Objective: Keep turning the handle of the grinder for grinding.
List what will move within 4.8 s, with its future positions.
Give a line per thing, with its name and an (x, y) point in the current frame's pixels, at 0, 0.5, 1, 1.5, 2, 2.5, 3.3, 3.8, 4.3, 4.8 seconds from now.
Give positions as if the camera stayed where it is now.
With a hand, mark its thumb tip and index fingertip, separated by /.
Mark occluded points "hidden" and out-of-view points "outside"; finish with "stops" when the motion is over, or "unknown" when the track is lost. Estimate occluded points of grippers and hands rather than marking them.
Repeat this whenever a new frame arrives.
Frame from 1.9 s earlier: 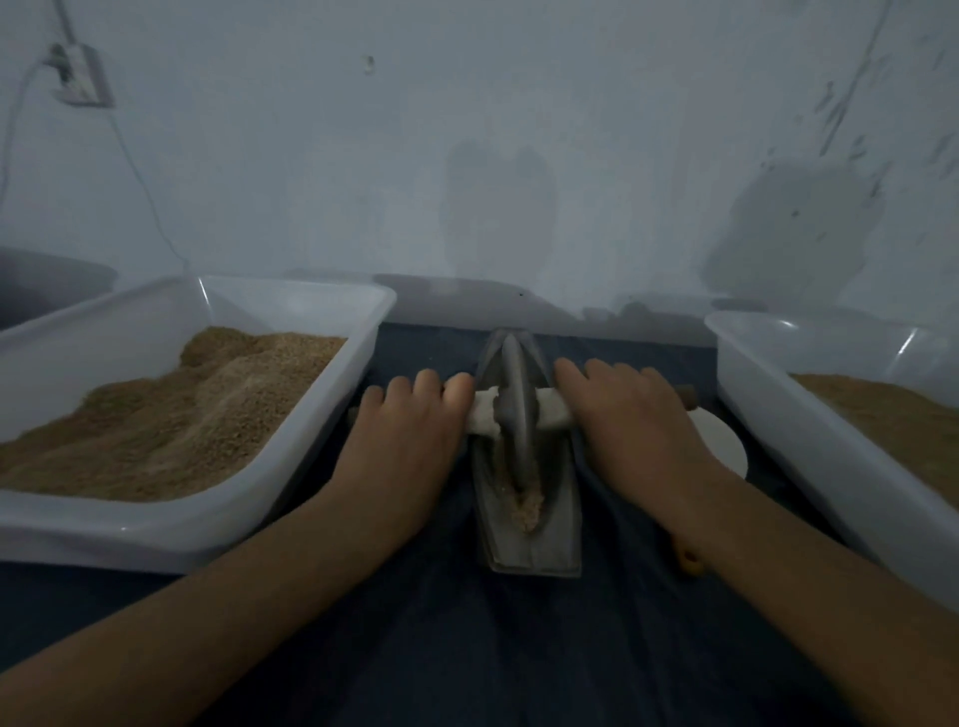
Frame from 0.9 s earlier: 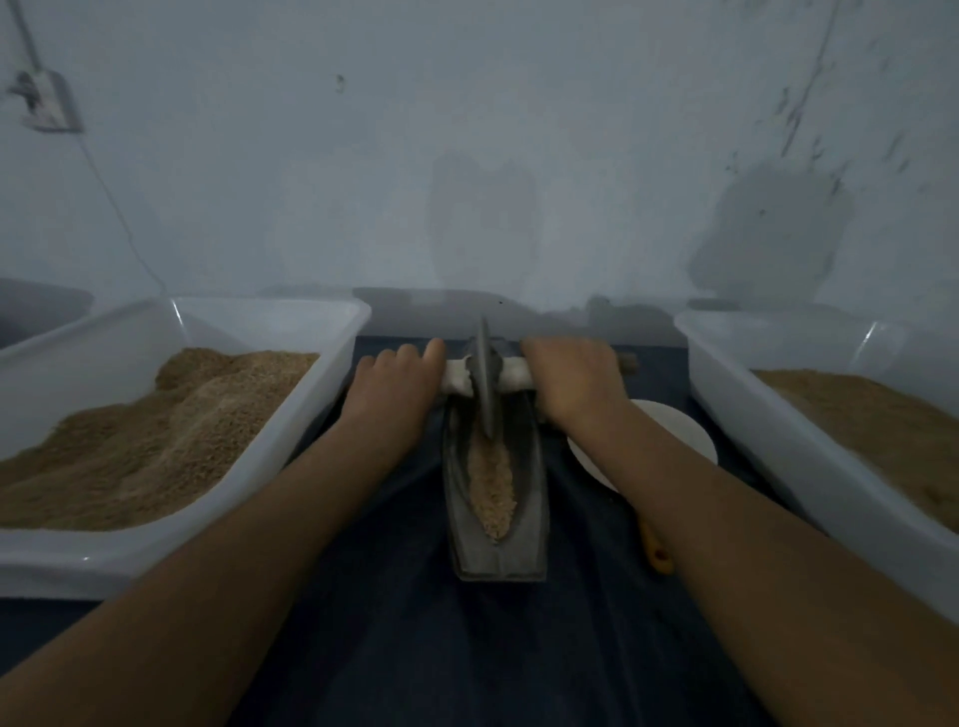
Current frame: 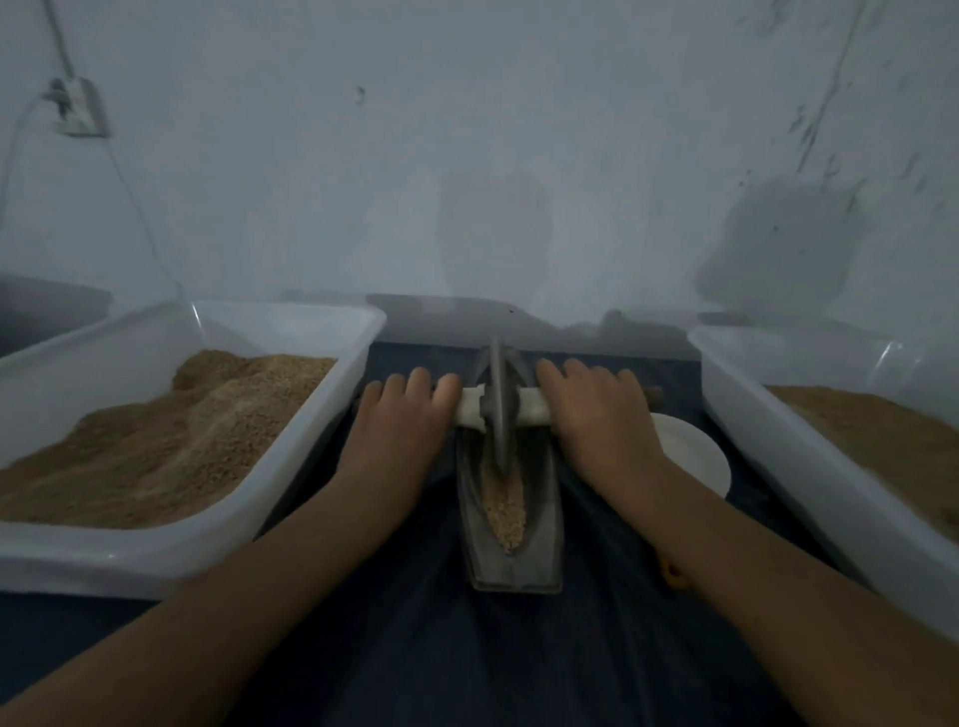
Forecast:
metal grinding wheel with wooden axle handle: (499, 405) (502, 388) (505, 438) (506, 396) (502, 426) (500, 391) (506, 393) (506, 414) (513, 439) (497, 394)
left hand: (418, 431)/(440, 389) (429, 405)/(448, 369) (406, 462)/(428, 434) (435, 415)/(451, 378) (439, 411)/(433, 414) (446, 385)/(440, 395) (455, 365)/(442, 380) (441, 390)/(433, 397) (437, 436)/(438, 417) (443, 370)/(430, 379)
right hand: (556, 409)/(553, 386) (549, 393)/(551, 374) (594, 452)/(573, 424) (558, 407)/(555, 377) (532, 375)/(560, 410) (531, 351)/(557, 391) (540, 358)/(567, 395) (540, 369)/(569, 409) (573, 402)/(590, 449) (537, 355)/(562, 396)

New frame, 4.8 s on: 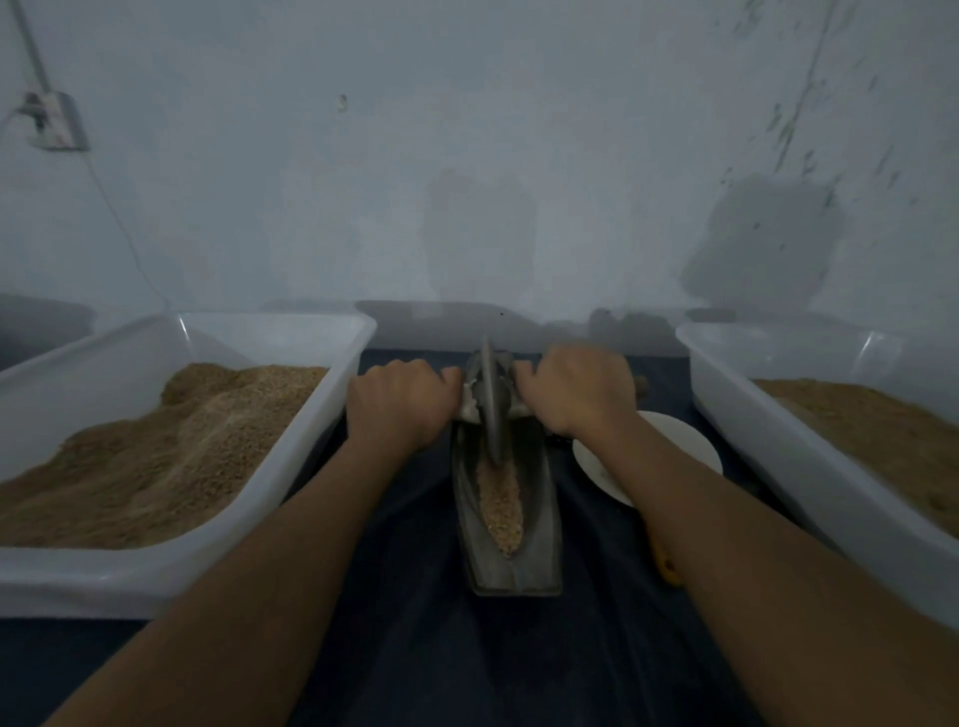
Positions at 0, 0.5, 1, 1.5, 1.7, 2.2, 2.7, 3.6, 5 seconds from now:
metal grinding wheel with wooden axle handle: (490, 397) (494, 431) (492, 429) (501, 395) (493, 402) (495, 418) (498, 433) (493, 416) (499, 436)
left hand: (436, 376)/(422, 385) (428, 432)/(423, 435) (442, 431)/(433, 423) (439, 376)/(434, 387) (438, 391)/(431, 395) (430, 417)/(424, 415) (434, 416)/(425, 432) (432, 410)/(424, 414) (433, 414)/(421, 443)
right hand: (528, 358)/(554, 398) (553, 392)/(564, 423) (551, 387)/(563, 423) (548, 367)/(556, 387) (543, 367)/(562, 393) (548, 383)/(560, 412) (566, 390)/(565, 427) (546, 392)/(554, 409) (558, 394)/(567, 429)

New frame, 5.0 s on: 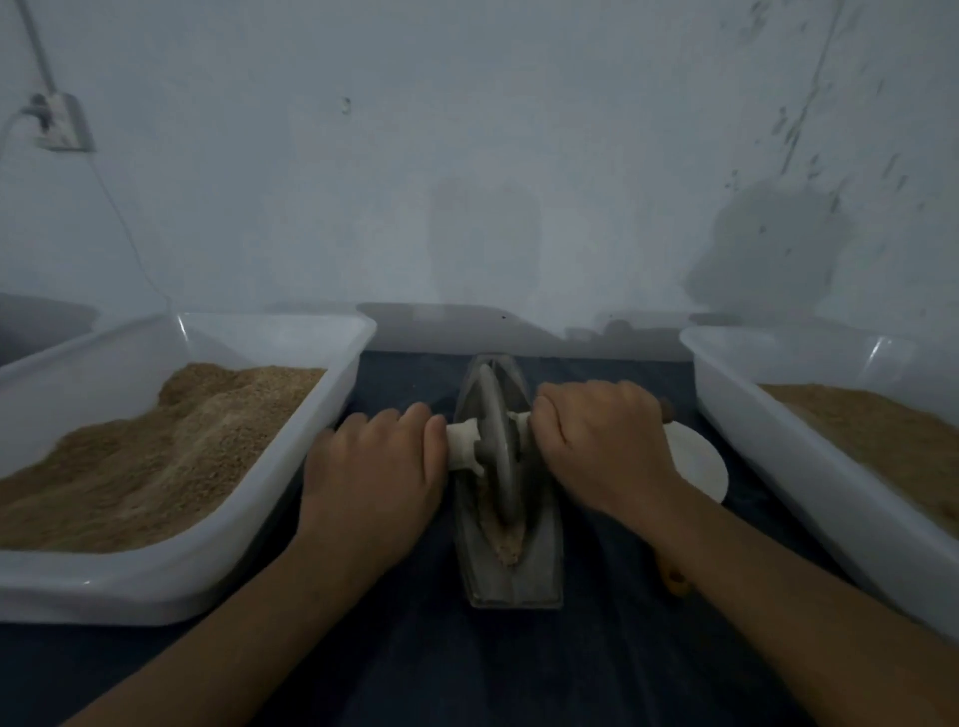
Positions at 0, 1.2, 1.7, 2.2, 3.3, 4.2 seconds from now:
metal grinding wheel with wooden axle handle: (499, 439) (500, 414) (495, 416) (500, 421) (497, 418) (491, 441)
left hand: (431, 416)/(418, 446) (423, 414)/(418, 422) (418, 418)/(415, 424) (433, 409)/(425, 424) (433, 414)/(423, 422) (430, 419)/(420, 439)
right hand: (560, 397)/(569, 432) (549, 383)/(557, 404) (540, 388)/(555, 407) (552, 394)/(563, 415) (540, 381)/(557, 408) (555, 397)/(571, 439)

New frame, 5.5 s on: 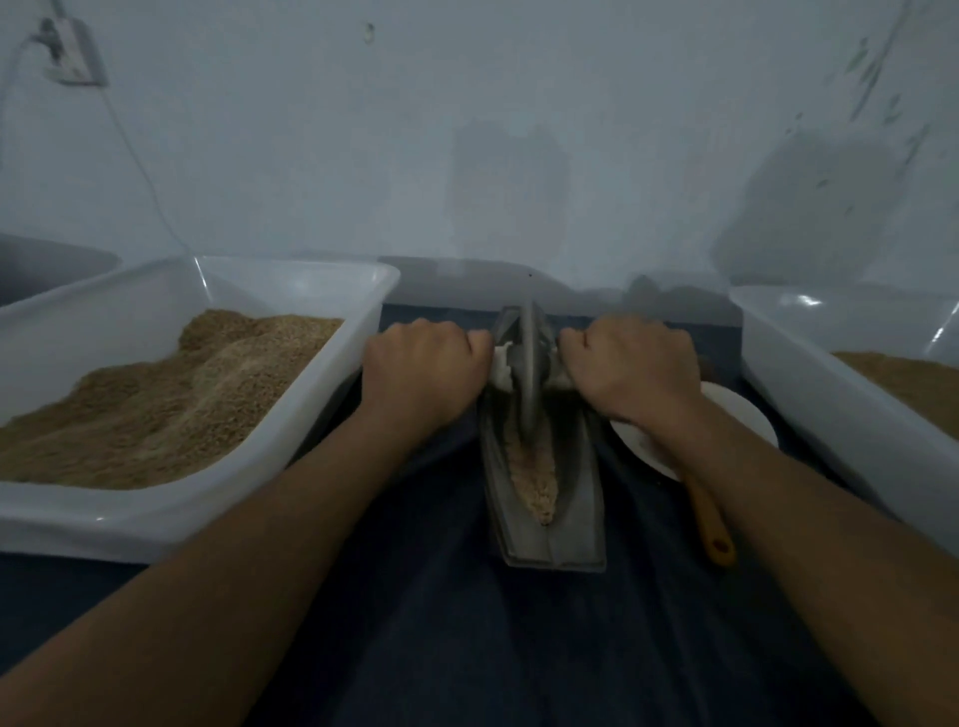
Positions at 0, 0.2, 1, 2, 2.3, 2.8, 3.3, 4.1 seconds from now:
metal grinding wheel with wooden axle handle: (530, 364) (522, 345) (531, 383) (530, 394) (535, 354) (528, 380) (533, 360) (532, 388)
left hand: (463, 346)/(451, 355) (463, 330)/(455, 337) (468, 373)/(454, 378) (465, 364)/(444, 390) (466, 337)/(456, 341) (463, 377)/(452, 378) (464, 345)/(454, 346) (467, 367)/(447, 384)
right hand: (573, 324)/(600, 361) (558, 305)/(578, 341) (589, 351)/(610, 388) (603, 351)/(613, 394) (569, 321)/(585, 347) (585, 346)/(602, 378) (567, 331)/(589, 354) (590, 362)/(607, 388)

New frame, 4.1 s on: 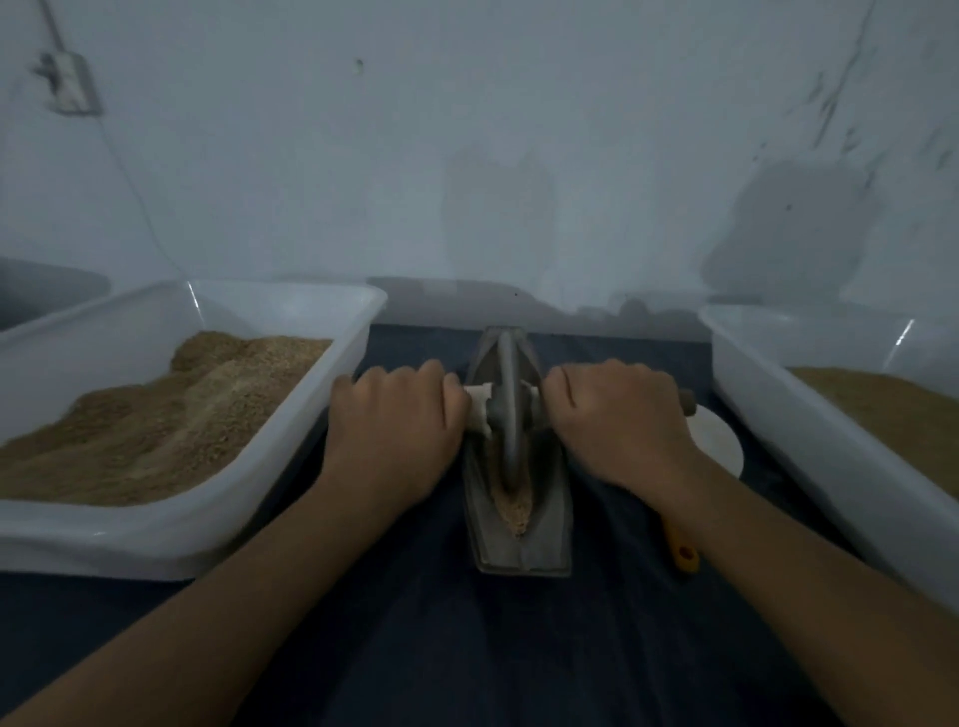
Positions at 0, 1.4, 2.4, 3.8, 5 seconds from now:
left hand: (448, 387)/(430, 404) (445, 396)/(430, 424) (444, 388)/(432, 413) (441, 385)/(430, 414) (439, 373)/(435, 387)
right hand: (564, 381)/(580, 406) (574, 378)/(585, 421) (574, 380)/(584, 418) (574, 376)/(583, 410) (569, 361)/(582, 396)

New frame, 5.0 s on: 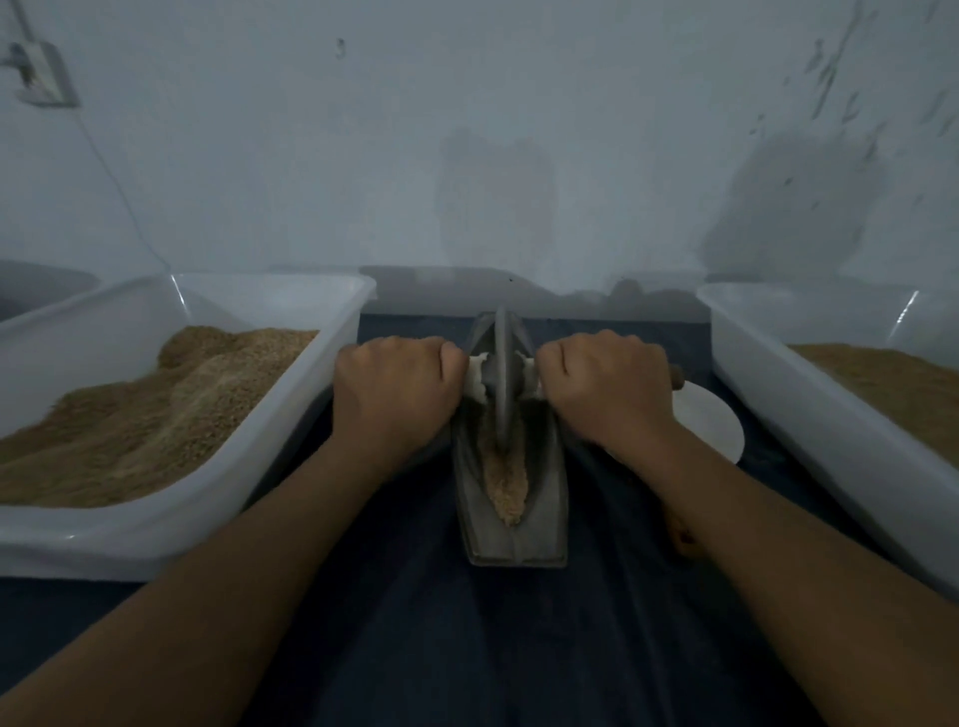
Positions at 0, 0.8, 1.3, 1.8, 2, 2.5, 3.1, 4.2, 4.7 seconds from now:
metal grinding wheel with wooden axle handle: (502, 375) (499, 397) (506, 375) (511, 360) (517, 346) (510, 403) (507, 393) (496, 397) (499, 376)
left hand: (430, 361)/(425, 375) (436, 385)/(419, 407) (441, 359)/(433, 368) (444, 336)/(439, 353) (456, 311)/(447, 332) (437, 365)/(424, 403) (443, 370)/(428, 396) (432, 380)/(431, 358) (442, 367)/(428, 380)
right hand: (563, 344)/(577, 380) (556, 357)/(576, 397) (556, 357)/(573, 371) (555, 326)/(572, 355) (547, 327)/(557, 346) (571, 374)/(586, 412) (564, 366)/(582, 394) (561, 357)/(575, 391) (560, 335)/(565, 369)

